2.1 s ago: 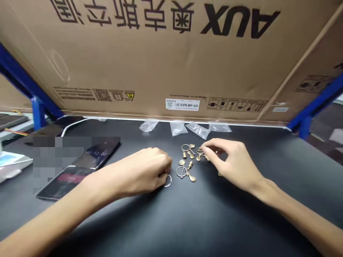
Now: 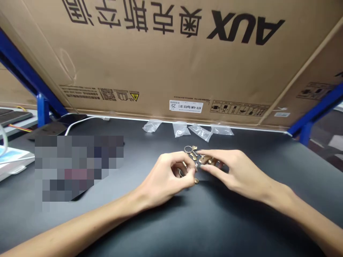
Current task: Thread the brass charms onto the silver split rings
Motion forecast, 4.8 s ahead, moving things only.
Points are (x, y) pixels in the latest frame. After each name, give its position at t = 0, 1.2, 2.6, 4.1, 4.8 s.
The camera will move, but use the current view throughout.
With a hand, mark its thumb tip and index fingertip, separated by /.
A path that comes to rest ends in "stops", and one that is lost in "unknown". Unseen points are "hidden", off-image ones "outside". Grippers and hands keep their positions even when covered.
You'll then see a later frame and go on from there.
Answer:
silver split ring with brass charms: (195, 166) (200, 173) (196, 166) (196, 168) (203, 175)
left hand: (194, 173)/(196, 176) (196, 178)/(197, 183) (193, 172)/(194, 176) (192, 173)/(194, 177) (196, 179)/(202, 183)
right hand: (208, 165)/(200, 159) (210, 177)/(206, 178) (215, 160)/(212, 163) (219, 160)/(217, 160) (211, 174)/(207, 176)

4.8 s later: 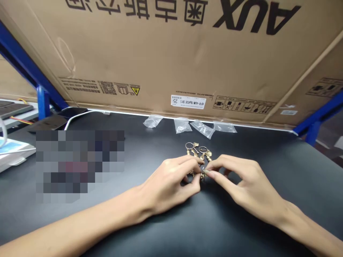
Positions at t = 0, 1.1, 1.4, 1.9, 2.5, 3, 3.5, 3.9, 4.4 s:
silver split ring with brass charms: (203, 173) (203, 172) (198, 167) (203, 169) (208, 171) stops
left hand: (195, 177)/(202, 181) (195, 168)/(198, 169) (190, 163)/(188, 170) (197, 165)/(195, 173) (183, 158)/(180, 165) (172, 145)/(161, 152) (173, 147)/(163, 157) (173, 148)/(163, 157) (177, 166)/(178, 167)
right hand: (211, 172)/(207, 174) (216, 171)/(210, 171) (214, 174)/(207, 174) (210, 171)/(207, 172) (217, 157)/(230, 169) (220, 151)/(237, 160) stops

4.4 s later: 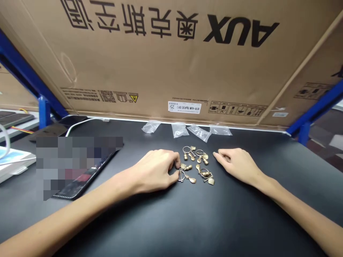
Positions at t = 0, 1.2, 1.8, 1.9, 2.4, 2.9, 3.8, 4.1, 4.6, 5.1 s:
silver split ring with brass charms: (182, 175) (197, 167) (200, 167) (200, 168) (200, 172) (200, 171) (199, 170) (200, 167) (202, 175) (183, 171)
left hand: (175, 170)/(176, 171) (197, 166)/(196, 171) (204, 170)/(201, 176) (203, 168)/(201, 178) (201, 169)/(204, 178) (199, 170)/(197, 180) (187, 174)/(191, 177) (194, 165)/(195, 172) (195, 170)/(203, 170) (181, 166)/(187, 170)
right hand: (216, 155)/(232, 162) (202, 170)/(198, 174) (201, 173)/(199, 178) (202, 173)/(199, 178) (205, 172)/(200, 177) (207, 173)/(200, 173) (204, 178)/(205, 197) (201, 174)/(202, 189) (198, 182)/(205, 201) (225, 158)/(222, 162)

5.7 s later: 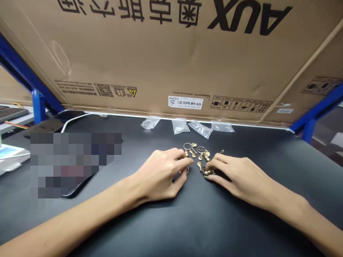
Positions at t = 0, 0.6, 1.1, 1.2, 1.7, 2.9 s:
silver split ring with brass charms: (207, 171) (202, 164) (200, 164) (201, 163) (200, 167) (202, 166)
left hand: (186, 170)/(194, 166) (197, 162)/(197, 168) (201, 161)/(199, 167) (203, 163)/(201, 169) (204, 162)/(200, 172) (201, 173)/(203, 176)
right hand: (211, 177)/(209, 174) (211, 167)/(204, 163) (205, 173)/(201, 163) (204, 173)/(199, 169) (209, 171)/(200, 168) (205, 175)/(201, 183)

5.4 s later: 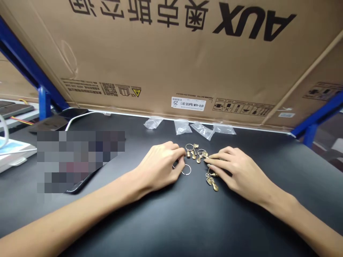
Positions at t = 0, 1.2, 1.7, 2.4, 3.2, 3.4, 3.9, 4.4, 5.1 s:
silver split ring with brass charms: (203, 154) (205, 169) (205, 172) (208, 175) (209, 173) (208, 175) (207, 171) (208, 173) (202, 170)
right hand: (213, 167)/(205, 163) (201, 179)/(195, 177) (207, 174)/(212, 188) (201, 184)/(202, 189) (212, 172)/(209, 175) (211, 173)/(208, 176) (206, 175)/(204, 181) (205, 181)/(216, 202) (207, 176)/(210, 190)

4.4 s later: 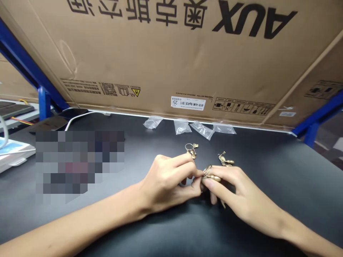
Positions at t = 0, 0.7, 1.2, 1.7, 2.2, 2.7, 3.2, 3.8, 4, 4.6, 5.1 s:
silver split ring with brass charms: (207, 173) (201, 170) (200, 168) (173, 146) (176, 159) hidden hidden (176, 158) hidden hidden hidden
silver split ring with brass charms: (190, 148) (190, 148) (190, 148) (190, 148) (190, 148) (193, 149) (208, 163) (212, 162) (214, 164) (210, 170) (205, 165)
left hand: (196, 175)/(196, 182) (198, 164)/(202, 167) (195, 165)/(210, 163) (170, 144)/(178, 145) (177, 153)/(181, 153) (185, 151)/(191, 151) (199, 162)/(209, 159) (192, 157)/(197, 160) (202, 166)/(206, 165) (200, 163)/(207, 166) (198, 159)/(203, 162)
right hand: (205, 181)/(215, 202) (206, 176)/(209, 189) (204, 175)/(209, 193) (217, 158)/(212, 160) (214, 164)/(208, 159) (217, 159)/(211, 161) (210, 169)/(207, 171) (218, 160)/(211, 160) (216, 163)/(211, 163) (202, 181)/(200, 179) (206, 176)/(214, 194)

